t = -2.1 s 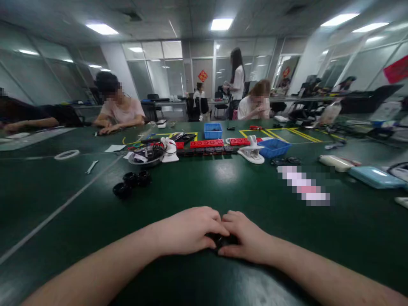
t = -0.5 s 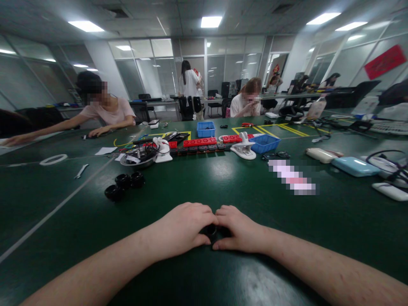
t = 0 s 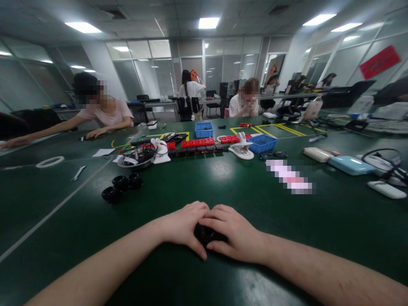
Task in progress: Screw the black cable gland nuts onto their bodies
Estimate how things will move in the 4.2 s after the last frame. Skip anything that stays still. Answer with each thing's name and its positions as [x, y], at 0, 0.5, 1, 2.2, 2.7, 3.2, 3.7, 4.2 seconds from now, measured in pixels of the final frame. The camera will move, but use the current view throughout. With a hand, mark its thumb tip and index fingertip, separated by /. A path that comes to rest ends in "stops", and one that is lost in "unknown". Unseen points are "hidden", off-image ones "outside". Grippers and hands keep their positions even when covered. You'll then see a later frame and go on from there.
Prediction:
black cable gland nut: [207, 233] [219, 211] [226, 196] [223, 202] stops
black threaded cable gland body: [201, 234] [208, 214] [199, 206] [200, 204] [202, 203] stops
left hand: [204, 257]/[216, 220] [213, 225]/[207, 213] [208, 213]/[199, 205] [209, 215]/[203, 201] [205, 213]/[204, 203] [208, 212]/[205, 204] [209, 213]/[205, 205] [211, 211]/[203, 205]
right hand: [208, 249]/[198, 224] [219, 220]/[215, 205] [221, 198]/[220, 194] [220, 207]/[223, 201] [220, 201]/[218, 195] [220, 200]/[218, 194] [220, 199]/[218, 194] [220, 198]/[218, 190]

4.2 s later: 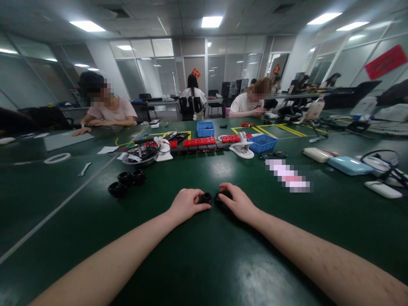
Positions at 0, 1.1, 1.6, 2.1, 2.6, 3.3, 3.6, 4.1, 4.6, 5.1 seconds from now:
black threaded cable gland body: [205, 199] [194, 192] [168, 185] [150, 185] [144, 182] [141, 182] [141, 184] stops
left hand: [211, 207]/[204, 201] [201, 195]/[192, 193] [175, 186]/[166, 186] [158, 185]/[148, 190] [153, 185]/[141, 189] [151, 185]/[136, 193] [164, 176]/[149, 174] [231, 233]/[229, 210] [217, 209]/[212, 201] [218, 208]/[216, 205]
right hand: [220, 195]/[218, 187] [220, 197]/[220, 180] [220, 197]/[219, 182] [220, 199]/[218, 183] [219, 200]/[218, 184] [219, 199]/[216, 190] [219, 199]/[216, 191] [219, 200]/[216, 190] [219, 203]/[216, 190] [218, 212]/[211, 199]

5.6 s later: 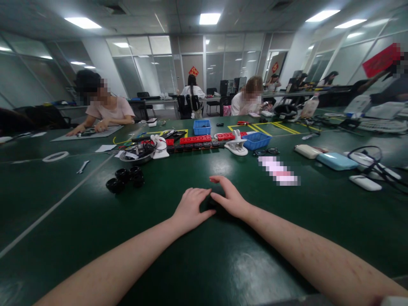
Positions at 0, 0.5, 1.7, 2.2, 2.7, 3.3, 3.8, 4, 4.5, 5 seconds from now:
black cable gland nut: [205, 201] [194, 187] [121, 178] hidden hidden hidden hidden hidden hidden hidden
left hand: [213, 212]/[213, 193] [198, 191]/[194, 185] [133, 192]/[126, 187] [149, 183]/[142, 182] [148, 190]/[140, 188] [127, 182]/[121, 176] [135, 182]/[126, 175] [137, 184]/[130, 177] [140, 182]/[128, 171] [116, 167]/[109, 163]
right hand: [213, 194]/[210, 179] [213, 187]/[213, 177] [210, 200]/[205, 186] [209, 202]/[203, 191] [209, 202]/[203, 194] [208, 203]/[203, 201] stops

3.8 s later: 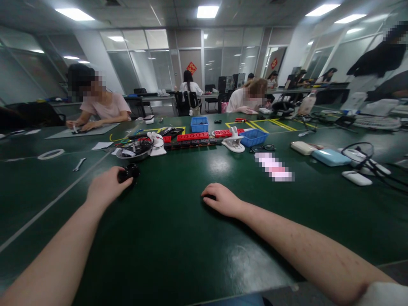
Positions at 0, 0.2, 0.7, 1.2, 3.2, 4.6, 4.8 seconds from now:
black cable gland with nut: [118, 172] [118, 172] [118, 172] [118, 172] [160, 162] [204, 162] [205, 163]
left hand: [133, 179]/[123, 171] [134, 181]/[127, 174] [137, 179]/[125, 168] [113, 164]/[105, 161] [164, 157]/[161, 158] [206, 160]/[202, 160] [207, 160]/[203, 157]

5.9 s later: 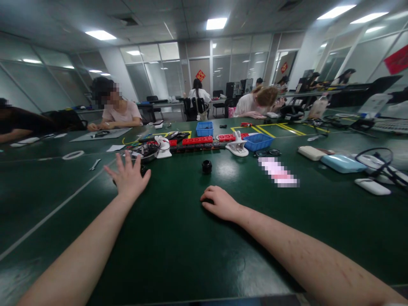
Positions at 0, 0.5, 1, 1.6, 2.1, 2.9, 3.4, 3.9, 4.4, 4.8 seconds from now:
black cable gland nut: hidden hidden hidden hidden hidden [213, 173] [213, 173] [207, 175] [201, 173] [202, 175]
black threaded cable gland body: [143, 171] [142, 172] [167, 171] [212, 179] [224, 173] [232, 168] [234, 171] [223, 168] [215, 174] [213, 178]
left hand: [151, 167]/[140, 154] [143, 169]/[138, 166] [169, 170]/[167, 167] [212, 182]/[215, 175] [225, 174]/[225, 169] [213, 167]/[212, 164] [214, 161]/[215, 153] [213, 185]/[214, 174] [211, 182]/[210, 172] [212, 179]/[211, 166]
right hand: [204, 204]/[201, 202] [204, 203]/[201, 202] [204, 203]/[201, 201] [202, 203]/[199, 206] [203, 205]/[200, 207] [203, 203]/[199, 205] [233, 173]/[233, 164] [220, 165]/[223, 163] [210, 175]/[211, 169] [210, 183]/[207, 170]

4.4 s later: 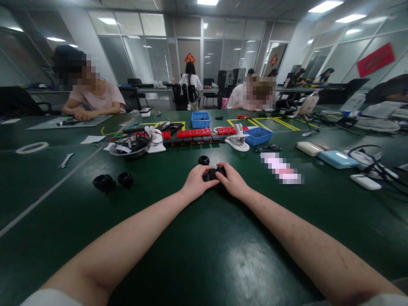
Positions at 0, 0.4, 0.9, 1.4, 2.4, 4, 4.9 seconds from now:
black cable gland nut: [210, 174] [211, 176] [218, 170] [221, 159] [217, 157] stops
black threaded cable gland body: [220, 173] [218, 177] [224, 173] [223, 164] [217, 162] stops
black cable gland with nut: [104, 183] [104, 183] [104, 183] [104, 183] [98, 184] hidden [170, 176]
left hand: [216, 181]/[214, 170] [217, 179]/[215, 163] [218, 177]/[209, 159] [216, 174]/[208, 158] [105, 180]/[101, 170] unknown
right hand: [216, 174]/[215, 166] [215, 182]/[211, 168] [217, 176]/[218, 164] [218, 164]/[224, 159] [226, 172]/[227, 165] [226, 173]/[226, 168] [174, 185]/[162, 171]

